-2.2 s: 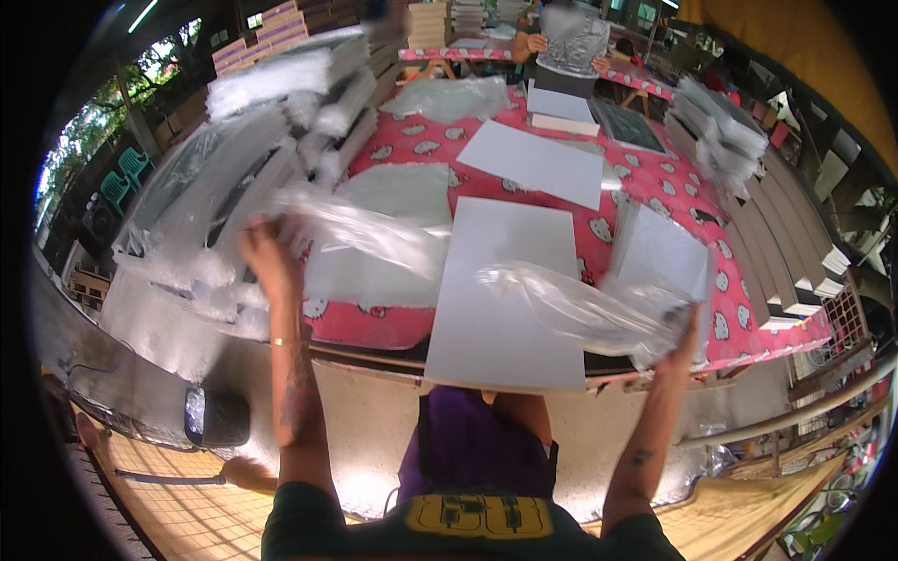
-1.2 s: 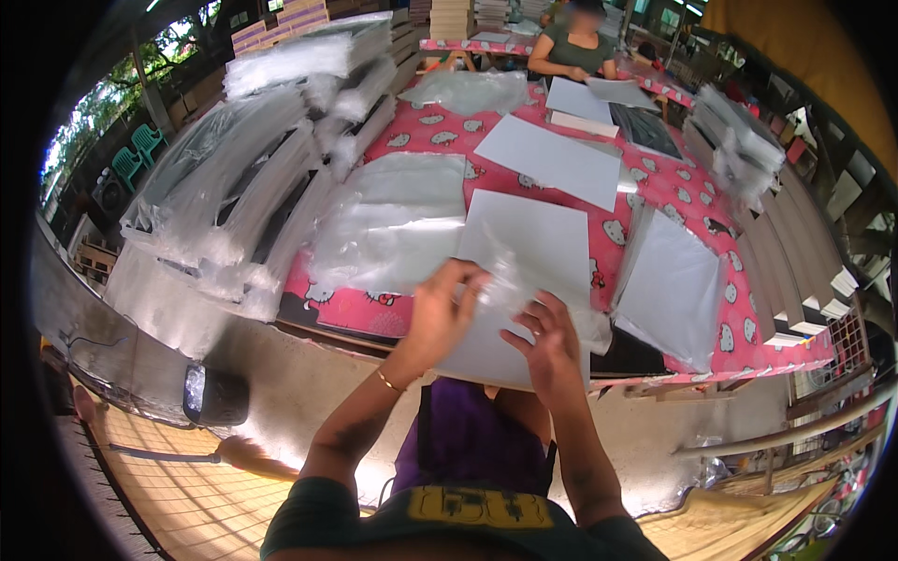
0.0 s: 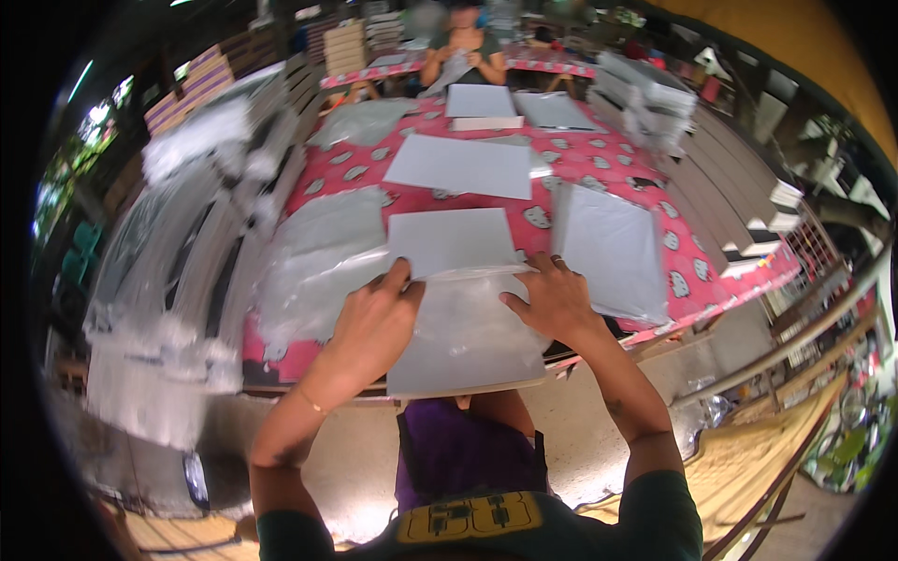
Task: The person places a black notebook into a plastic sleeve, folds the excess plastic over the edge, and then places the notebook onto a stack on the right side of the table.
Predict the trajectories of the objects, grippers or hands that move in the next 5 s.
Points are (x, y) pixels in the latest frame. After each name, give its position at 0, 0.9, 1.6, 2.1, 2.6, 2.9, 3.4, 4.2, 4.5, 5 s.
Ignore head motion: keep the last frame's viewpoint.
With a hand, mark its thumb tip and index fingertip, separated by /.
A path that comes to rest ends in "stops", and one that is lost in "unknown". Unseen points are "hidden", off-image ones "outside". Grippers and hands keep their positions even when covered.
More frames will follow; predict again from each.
clear plastic sleeve: (466, 320) (502, 341) (500, 356) (449, 408) (468, 409) (432, 238) (437, 174) (619, 250) stops
black-and-white board: (457, 297) (457, 297) (457, 297) (457, 297) (459, 313) (435, 232) (438, 183) (622, 251) stops
clear plastic sleeve: (323, 269) (323, 269) (323, 269) (323, 269) (323, 269) (323, 269) (323, 269) (323, 269) (323, 269) (404, 302)
left hand: (401, 309)/(424, 285) (376, 374)/(384, 357) (388, 372)/(395, 368) (365, 400)/(372, 381) (374, 413)/(374, 385) (267, 264)/(284, 230) (357, 281)/(362, 279) (529, 260)/(527, 275) (298, 294)/(289, 272) (384, 277)/(373, 287)
right hand: (514, 303)/(512, 275) (594, 305)/(580, 319) (553, 332)/(541, 340) (542, 401)/(538, 385) (562, 386)/(566, 382) (611, 220)/(586, 184) (525, 266)/(521, 268) (672, 304)/(666, 302) (670, 308)/(688, 303) (420, 313)/(410, 301)

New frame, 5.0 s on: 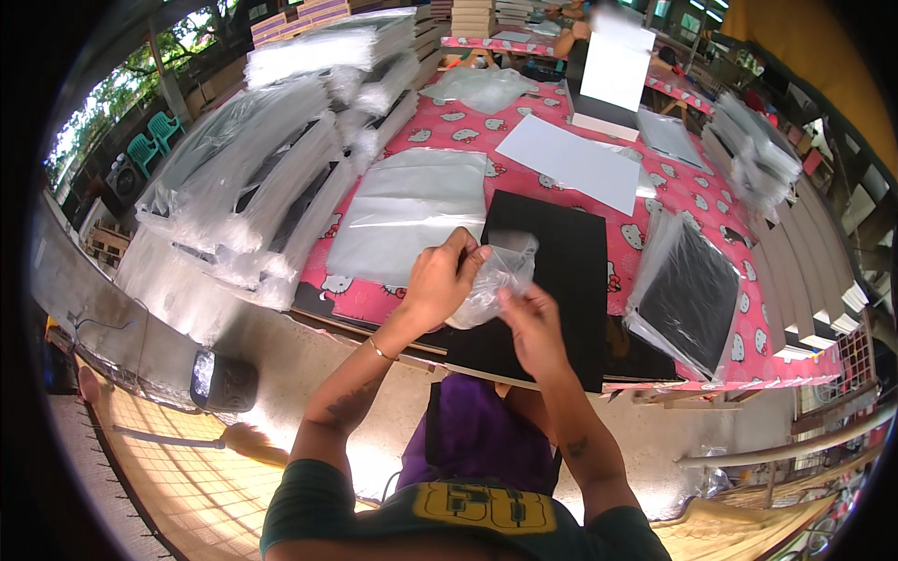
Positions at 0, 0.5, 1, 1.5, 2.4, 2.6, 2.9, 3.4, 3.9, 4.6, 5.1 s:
clear plastic sleeve: (494, 278) (542, 301) (554, 318) (595, 245) (535, 323) (556, 370) (529, 386) (525, 399) (583, 147) (661, 199) (695, 290)
black-and-white board: (550, 278) (550, 278) (550, 278) (550, 278) (550, 278) (550, 278) (550, 278) (560, 309) (574, 175) (661, 202) (695, 290)
left hand: (480, 247)/(465, 253) (529, 294)/(528, 285) (475, 326)/(488, 318) (499, 266)/(497, 217) (427, 257)/(446, 283) (444, 384)/(457, 370) (424, 358)/(440, 342) (428, 372)/(432, 343) (452, 165)/(468, 157) (555, 249)/(560, 249) (396, 266)/(397, 260)
right hand: (507, 294)/(498, 278) (567, 294)/(562, 294) (616, 320)/(616, 296) (648, 325)/(666, 313) (630, 363)/(623, 365) (645, 380)/(618, 367) (614, 417)/(602, 399) (614, 414)/(615, 411) (688, 226)/(679, 211) (680, 288)/(675, 285) (732, 342)/(738, 344)

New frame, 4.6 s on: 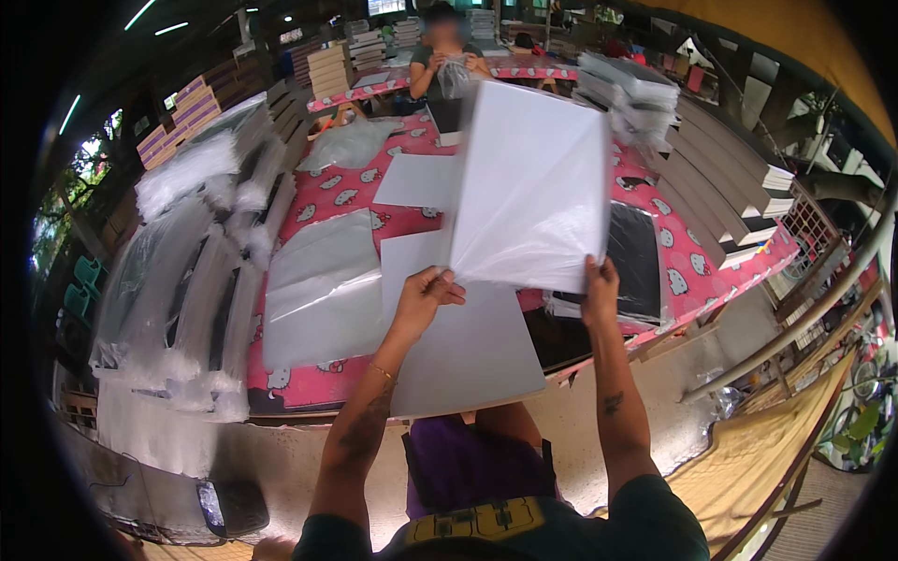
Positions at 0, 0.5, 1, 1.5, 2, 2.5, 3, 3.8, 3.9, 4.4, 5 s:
clear plastic sleeve: (533, 185) (612, 250) (602, 255) stops
black-and-white board: (533, 188) (613, 250) (602, 255) stops
clear plastic sleeve: hidden (327, 285) (330, 299) (417, 311) (506, 300) (438, 329) (454, 320) (474, 394) (434, 401) (462, 428) (452, 434)
black-and-white board: (463, 334) (463, 334) (463, 334) (463, 334) (463, 334) (463, 334) (463, 334) (463, 334) (463, 334) (463, 334) (438, 360)
clear plastic sleeve: hidden hidden hidden (346, 350) (302, 314) stops
left hand: (449, 274)/(455, 272) (325, 343)/(324, 336) (313, 296)/(314, 299) (319, 299)/(328, 315) (382, 304)/(377, 295) (372, 324)/(370, 319) (387, 335)/(385, 330) (406, 432)/(412, 428) (346, 366)/(367, 370) (389, 429)/(390, 410) (335, 428)/(337, 404)
right hand: (590, 257)/(585, 256) (670, 280)/(678, 278) (417, 346)/(402, 345) (510, 290)/(502, 290) (493, 313)/(481, 298) (480, 336)/(474, 311) (533, 317)/(533, 294) (574, 348)/(558, 358) (553, 403)/(534, 398) (551, 410)/(549, 379) (604, 405)/(587, 364)

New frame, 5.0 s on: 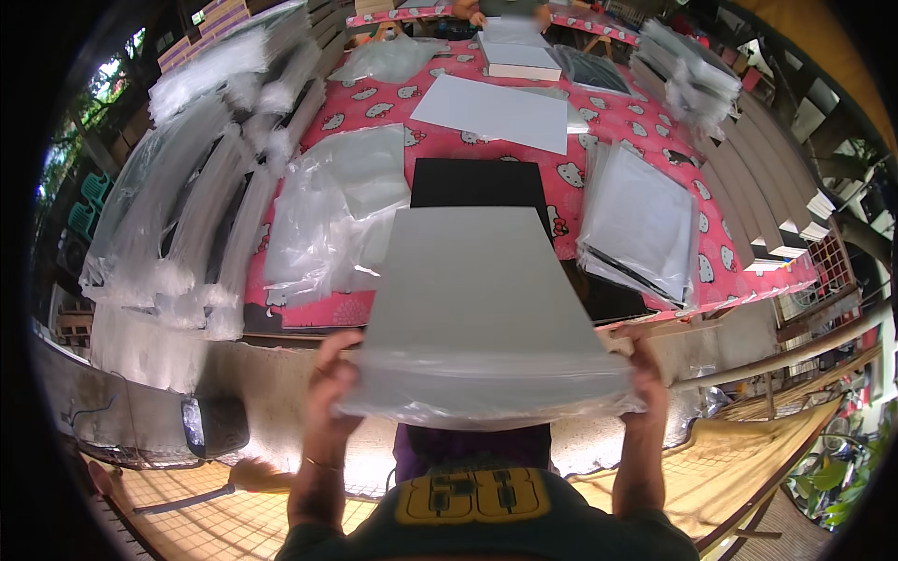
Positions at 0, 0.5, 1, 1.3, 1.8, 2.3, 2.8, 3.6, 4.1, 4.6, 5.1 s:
clear plastic sleeve: (488, 388) (475, 106) (543, 124) (650, 191) (647, 223) stops
black-and-white board: (477, 297) (475, 118) (539, 131) (648, 196) (648, 228) stops
clear plastic sleeve: (323, 227) (323, 227) (323, 227) (323, 227) (323, 227) (351, 237) (411, 249) (458, 269) (493, 170) (458, 302) (518, 378)
left hand: (340, 362)/(345, 334) (369, 192)/(375, 188) (467, 163)/(469, 163) (590, 199)/(591, 208) (572, 244)/(573, 240) (360, 209)/(351, 213) (472, 296)/(446, 211) (370, 255)/(367, 251) (370, 211)/(365, 176) (346, 232)/(376, 226) (416, 424)/(430, 412)
right hand: (634, 377)/(623, 329) (565, 182)/(554, 176) (608, 204)/(609, 203) (693, 244)/(690, 246) (678, 304)/(692, 296) (481, 251)/(436, 276) (468, 262)/(458, 255) (553, 266)/(542, 243) (598, 256)/(618, 233) (601, 335)/(581, 328) (601, 348)/(575, 336)

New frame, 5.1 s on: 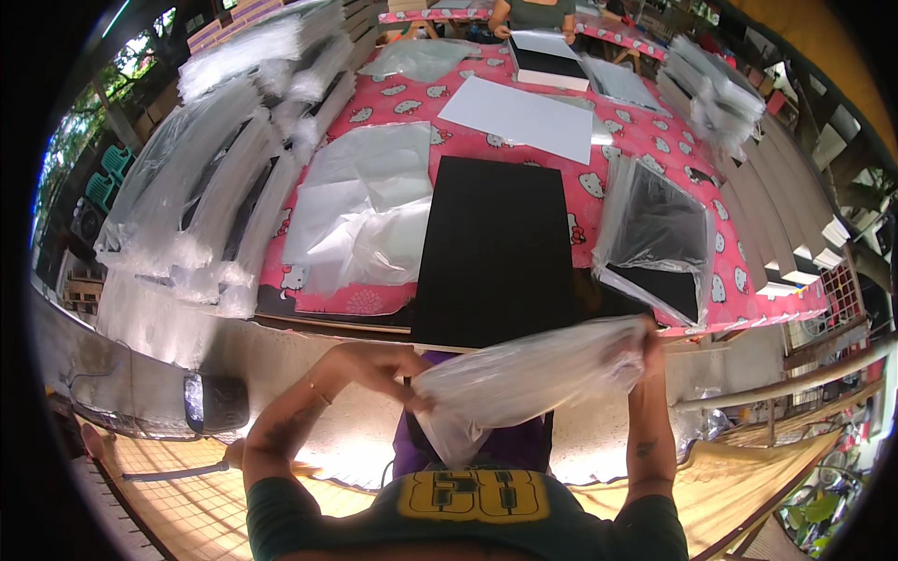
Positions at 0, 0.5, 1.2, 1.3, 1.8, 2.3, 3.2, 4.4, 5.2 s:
clear plastic sleeve: (526, 379) (471, 384) (501, 385) (513, 369) (511, 123) (645, 149) (658, 235) (667, 235) (667, 235)
black-and-white board: (497, 252) (497, 252) (501, 287) (512, 292) (506, 136) (641, 149) (658, 235) (667, 235) (667, 235)
clear plastic sleeve: hidden hidden hidden hidden hidden hidden (370, 228) (566, 191) (608, 243)
left hand: (421, 415)/(435, 405) (359, 342)/(386, 340) (369, 357)/(377, 333) (304, 335)/(323, 311) (396, 228)/(401, 220) (550, 187)/(551, 195) (489, 237)/(490, 221) (373, 214)/(356, 198) (334, 251)/(326, 243)
right hand: (610, 357)/(586, 343) (575, 427)/(555, 412) (622, 382)/(619, 358) (695, 376)/(678, 308) (589, 233)/(579, 225) (672, 224)/(671, 223) (692, 317)/(708, 309) (625, 186)/(615, 179) (677, 243)/(674, 226)

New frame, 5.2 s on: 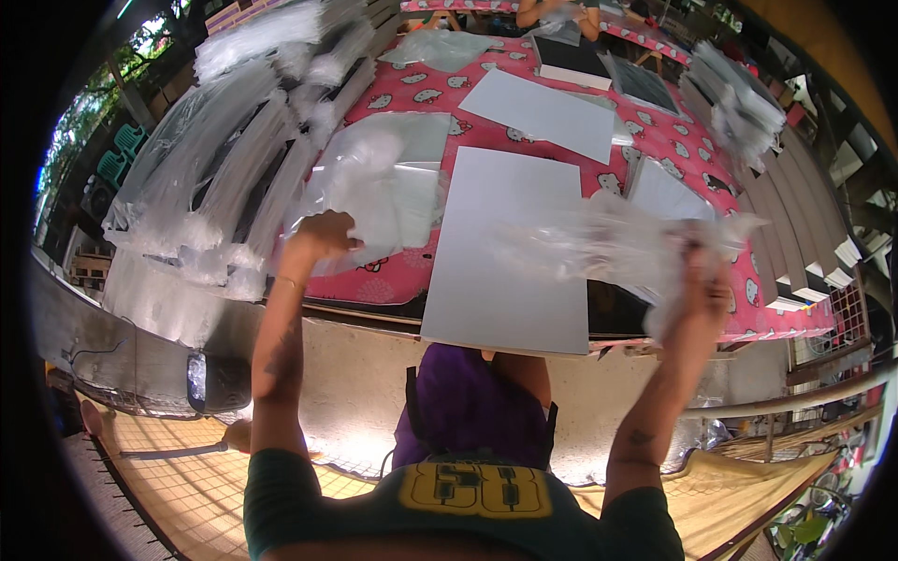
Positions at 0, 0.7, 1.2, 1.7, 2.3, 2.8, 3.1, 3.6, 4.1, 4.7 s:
clear plastic sleeve: (631, 250) (528, 280) (542, 195) (498, 322) (479, 348) (508, 371) (527, 329) (543, 103) (538, 110) (670, 205)
black-and-white board: (508, 250) (508, 250) (508, 250) (508, 250) (508, 250) (523, 266) (527, 293) (535, 142) (533, 125) (667, 205)
left hand: (352, 237)/(344, 228) (465, 266)/(461, 255) (447, 236)/(451, 213) (440, 277)/(460, 267) (390, 322)/(402, 307) (414, 346)/(418, 314) (277, 267)/(320, 229) (415, 200)/(425, 191) (446, 171)/(446, 168) (593, 219)/(604, 212)
right hand: (700, 255)/(697, 237) (570, 293)/(564, 271) (612, 258)/(625, 246) (593, 367)/(588, 362) (600, 388)/(577, 366) (594, 370)/(596, 356) (732, 351)/(720, 283) (612, 227)/(603, 227) (599, 232)/(595, 235) (713, 287)/(707, 282)

